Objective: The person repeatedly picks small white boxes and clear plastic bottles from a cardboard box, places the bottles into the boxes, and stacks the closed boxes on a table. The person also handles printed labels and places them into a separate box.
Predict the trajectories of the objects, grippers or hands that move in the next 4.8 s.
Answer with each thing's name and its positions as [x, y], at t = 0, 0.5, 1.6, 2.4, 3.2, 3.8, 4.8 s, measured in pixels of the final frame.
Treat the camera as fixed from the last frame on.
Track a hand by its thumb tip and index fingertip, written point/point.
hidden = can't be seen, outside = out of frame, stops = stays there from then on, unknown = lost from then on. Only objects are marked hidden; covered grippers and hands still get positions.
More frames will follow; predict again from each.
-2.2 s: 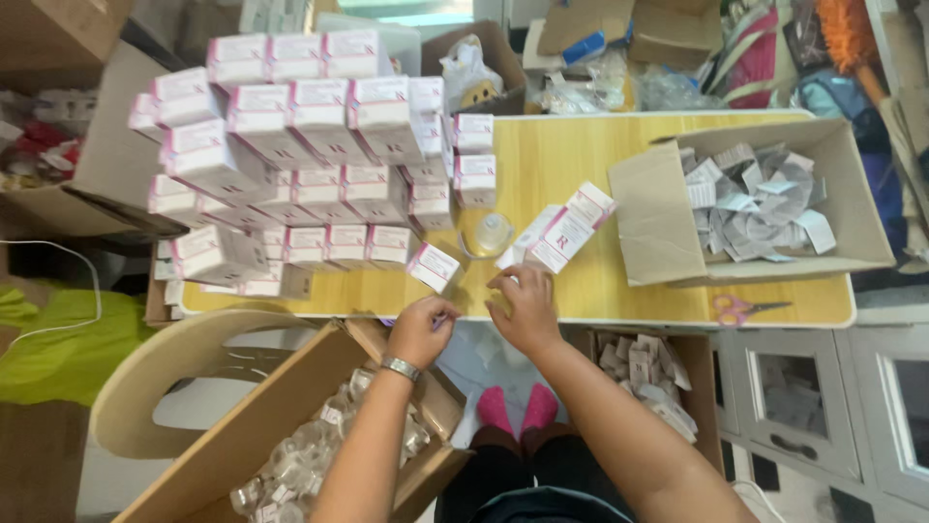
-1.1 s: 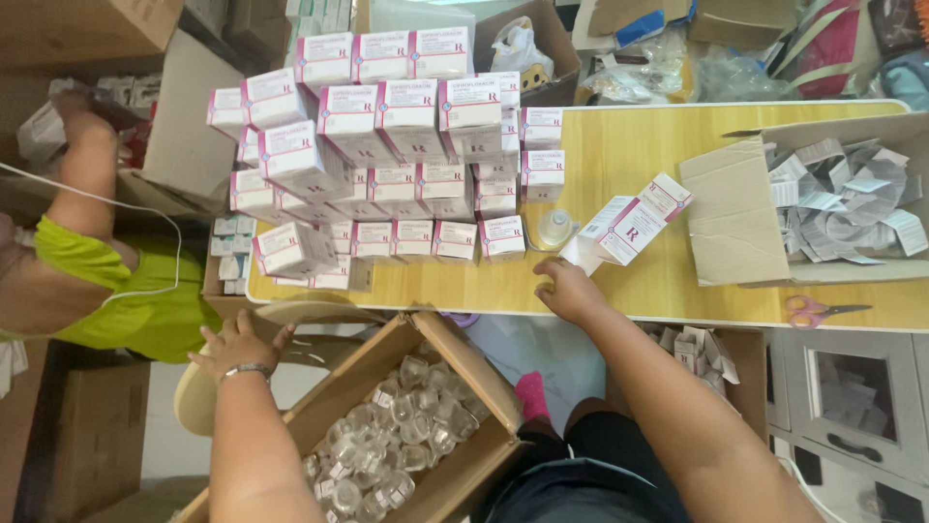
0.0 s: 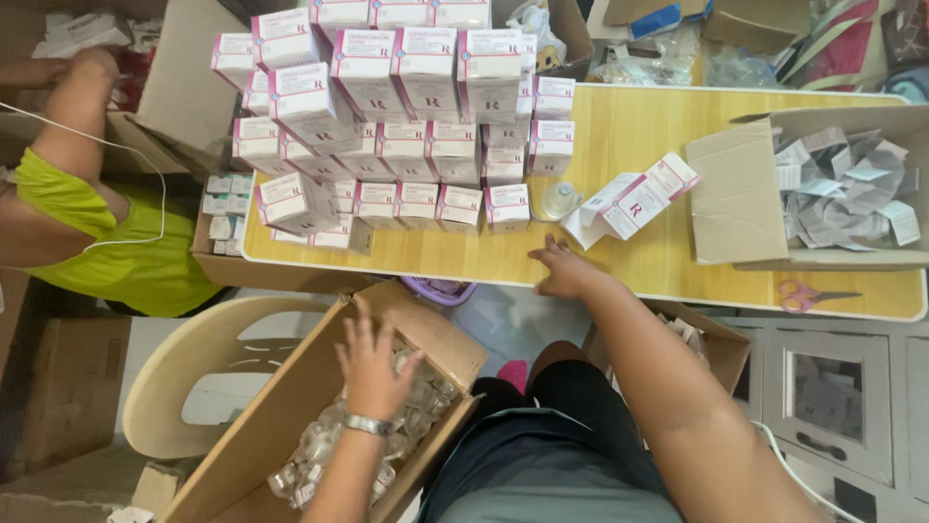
large cardboard box of clear bottles: [327, 421] [316, 434] [312, 392] [291, 364] [292, 372] [317, 388] [322, 380]
left hand: [429, 355]/[390, 308] [452, 381]/[460, 372] [448, 299]/[458, 295] [256, 344]/[238, 336] [221, 371]/[212, 374] [235, 351]/[191, 336] [320, 335]/[272, 311]
right hand: [539, 292]/[531, 251] [542, 287]/[531, 254] [550, 302]/[534, 256] [474, 293]/[492, 261] [378, 271]/[354, 249] [449, 275]/[457, 274] [666, 300]/[659, 291]

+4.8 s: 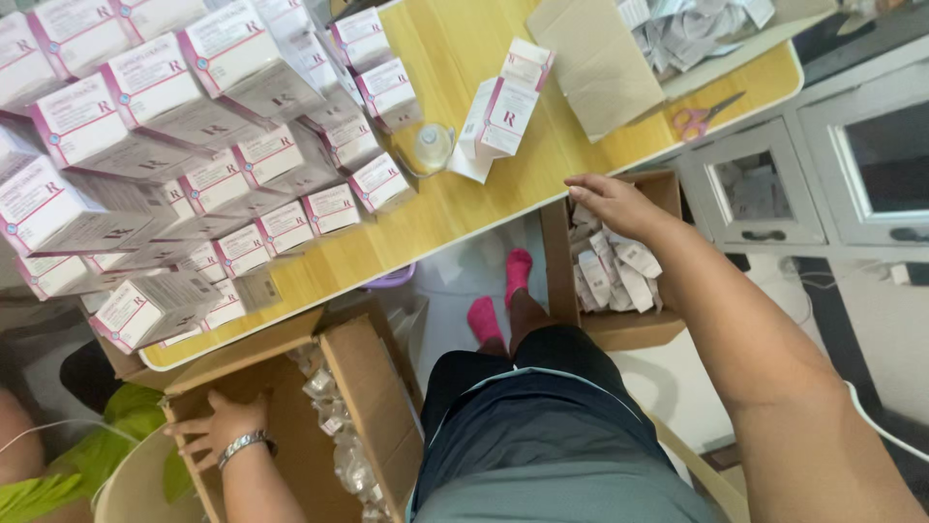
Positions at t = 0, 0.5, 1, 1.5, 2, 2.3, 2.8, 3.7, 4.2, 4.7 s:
large cardboard box of clear bottles: [298, 429] [257, 394] stops
white and pink Rx carton: [504, 116] [504, 116] [504, 116] [504, 116] [504, 116] [504, 116] [504, 116] [524, 98] [527, 91] [518, 113]
left hand: [269, 390]/[206, 393] [402, 271]/[386, 253] [464, 242]/[467, 210] [457, 264]/[466, 237] [442, 274]/[467, 231] [442, 277]/[469, 227] [461, 265]/[476, 212] [481, 179]/[416, 141] [474, 160]/[416, 119] [474, 193]/[420, 158]
right hand: [575, 195]/[567, 187] [527, 201]/[532, 186] [575, 227]/[579, 210] [520, 230]/[520, 210] [518, 226]/[522, 203] [518, 214]/[523, 195] [469, 168]/[458, 115] [518, 119]/[512, 90] [498, 90]/[496, 78] [496, 110]/[495, 93]

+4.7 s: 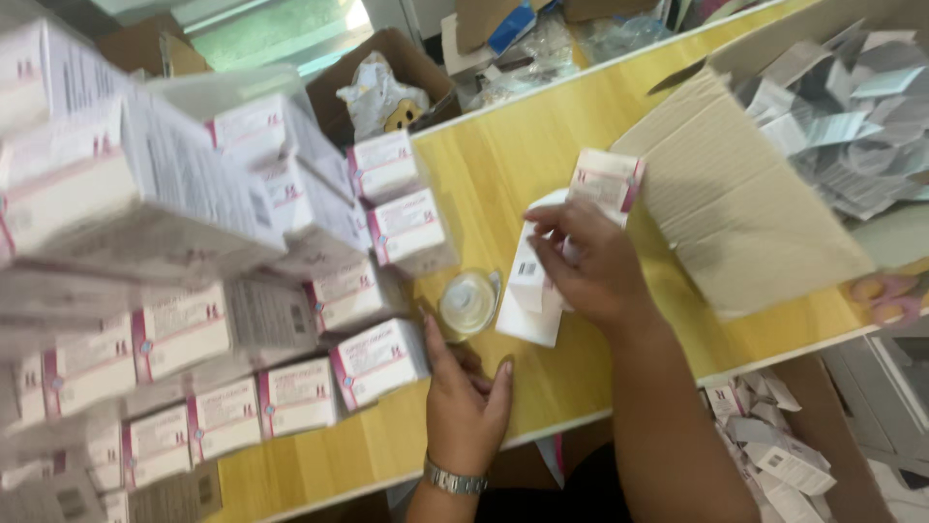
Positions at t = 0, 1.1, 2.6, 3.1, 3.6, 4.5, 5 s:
white and pink Rx carton: [569, 244] [576, 268] [616, 447] [594, 485] [596, 493] [586, 390] [571, 478]
left hand: [508, 365]/[422, 316] [506, 381]/[426, 324] [640, 512]/[591, 424] [621, 470]/[565, 477] [628, 495]/[595, 507] [597, 436]/[637, 457] [566, 472]/[535, 497]
right hand: [535, 243]/[532, 220] [631, 326]/[653, 306] [667, 444]/[626, 415] outside outside/[630, 519] [632, 479]/[607, 347] [577, 401]/[542, 351]

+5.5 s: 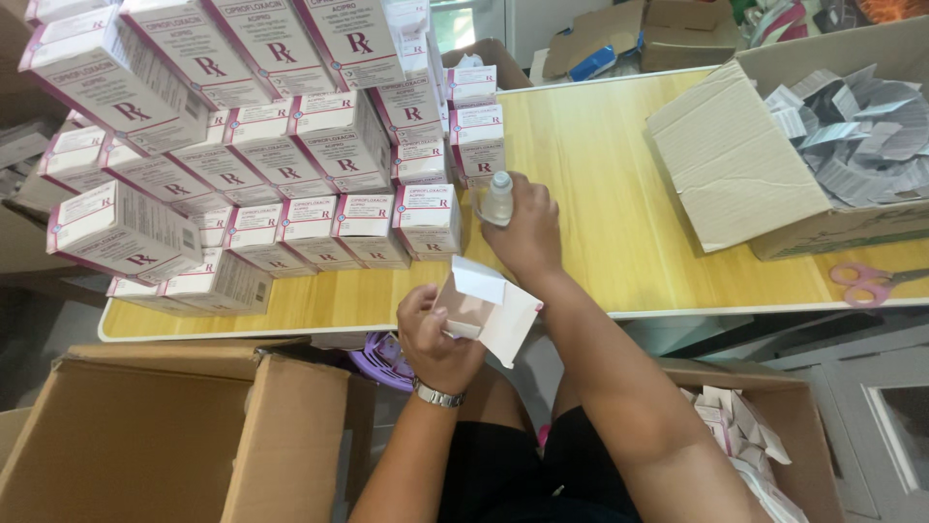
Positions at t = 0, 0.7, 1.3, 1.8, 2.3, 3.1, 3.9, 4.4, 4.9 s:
white and pink Rx carton: [479, 308] [546, 261] [562, 251] [549, 248] [543, 247] [540, 250] [536, 243] [554, 229] [553, 220]
clear plastic bottle: [496, 199] [604, 196] [584, 173] [578, 220] [554, 233] [542, 240] [545, 249] hidden hidden
folded printed leaflet: [486, 215] [549, 218] [541, 188] [547, 240] [533, 262] [534, 268] hidden hidden hidden
left hand: [492, 311]/[439, 309] [580, 263]/[521, 210] [563, 283]/[565, 274] [558, 283]/[542, 254] [557, 287]/[545, 269] [560, 291]/[550, 271] [551, 281]/[468, 236] [561, 249]/[533, 202] [556, 244]/[527, 191]
right hand: [481, 228]/[509, 175] [573, 258]/[583, 153] [570, 219]/[566, 141] [584, 250]/[554, 198] [578, 259]/[528, 219] [568, 255]/[523, 207] [557, 266]/[540, 230] [573, 221]/[569, 175] [556, 222]/[551, 215]

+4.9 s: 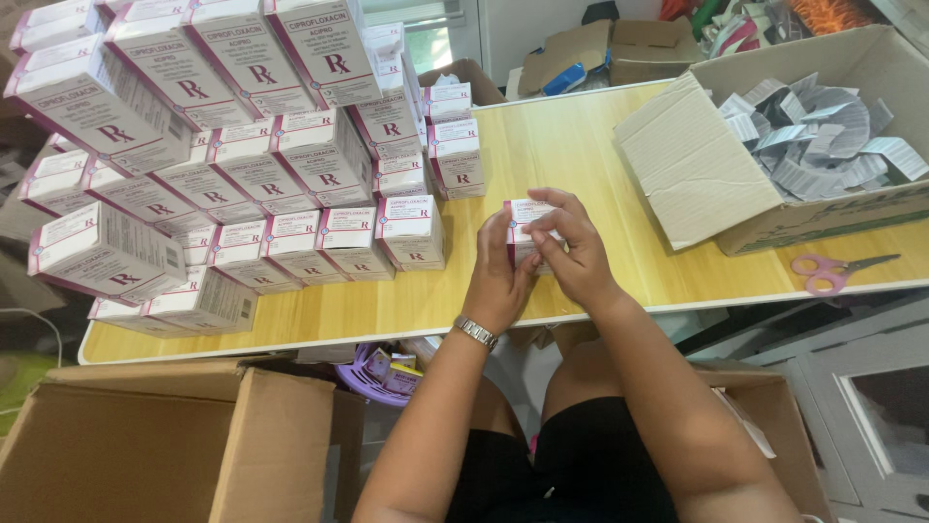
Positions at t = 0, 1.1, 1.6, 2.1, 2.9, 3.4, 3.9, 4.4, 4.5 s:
white and pink Rx carton: [533, 232] [451, 193] [467, 200] stops
white and pink Rx carton: hidden hidden hidden hidden [741, 466] [824, 346] [588, 221] [573, 207] [574, 212]
left hand: [537, 255]/[505, 206] [459, 258]/[426, 237] [485, 270]/[477, 262] [711, 449]/[722, 434] [706, 444]/[718, 427] [727, 391]/[707, 309] [598, 269]/[573, 219] [586, 267]/[556, 191] [576, 246]/[563, 177]
right hand: [534, 234]/[529, 227] [455, 221]/[468, 160] [647, 310]/[652, 302] [736, 400]/[752, 394] [772, 474]/[759, 476] [802, 376]/[841, 347] [628, 217]/[578, 206] [600, 206]/[557, 189] [597, 209]/[549, 194]

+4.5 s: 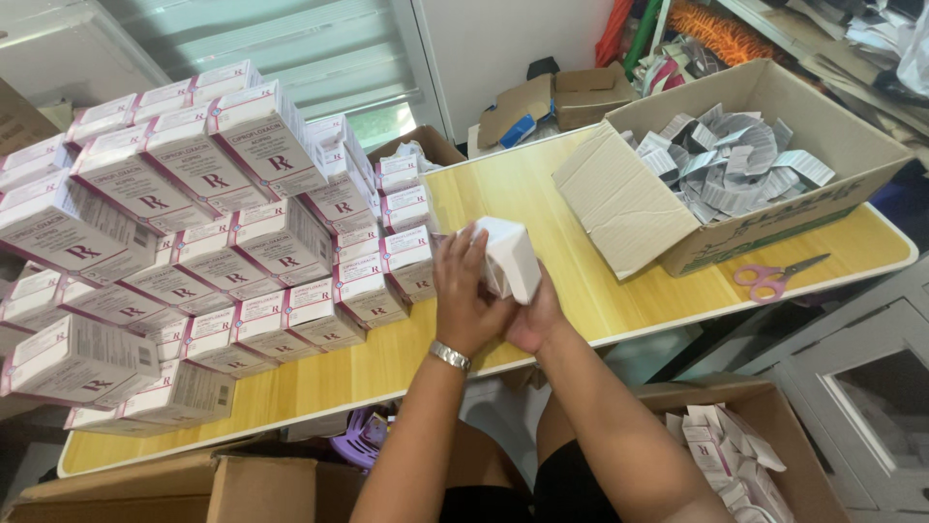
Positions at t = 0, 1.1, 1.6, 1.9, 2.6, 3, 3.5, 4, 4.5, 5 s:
white and pink Rx carton: [507, 259] [510, 260] [545, 267] [519, 265] [491, 245] [509, 251] [508, 273] [516, 272] [510, 269] [499, 272]
folded printed leaflet: hidden hidden hidden hidden hidden hidden hidden [653, 143] [565, 179] [554, 241]
left hand: [512, 289]/[484, 232] [501, 248]/[480, 216] [491, 269]/[502, 270] [533, 316]/[525, 292] [530, 272]/[485, 253] [518, 268]/[479, 225] [525, 301]/[474, 253] [531, 304]/[470, 247] [522, 301]/[438, 244] [441, 308]/[379, 272]
right hand: [529, 252]/[486, 245] [593, 270]/[595, 221] [520, 288]/[541, 229] [503, 271]/[552, 237] [512, 293]/[517, 260] [516, 288]/[540, 223] [610, 205]/[607, 185] [655, 163]/[665, 130] [583, 181]/[588, 170] [553, 206]/[557, 201]

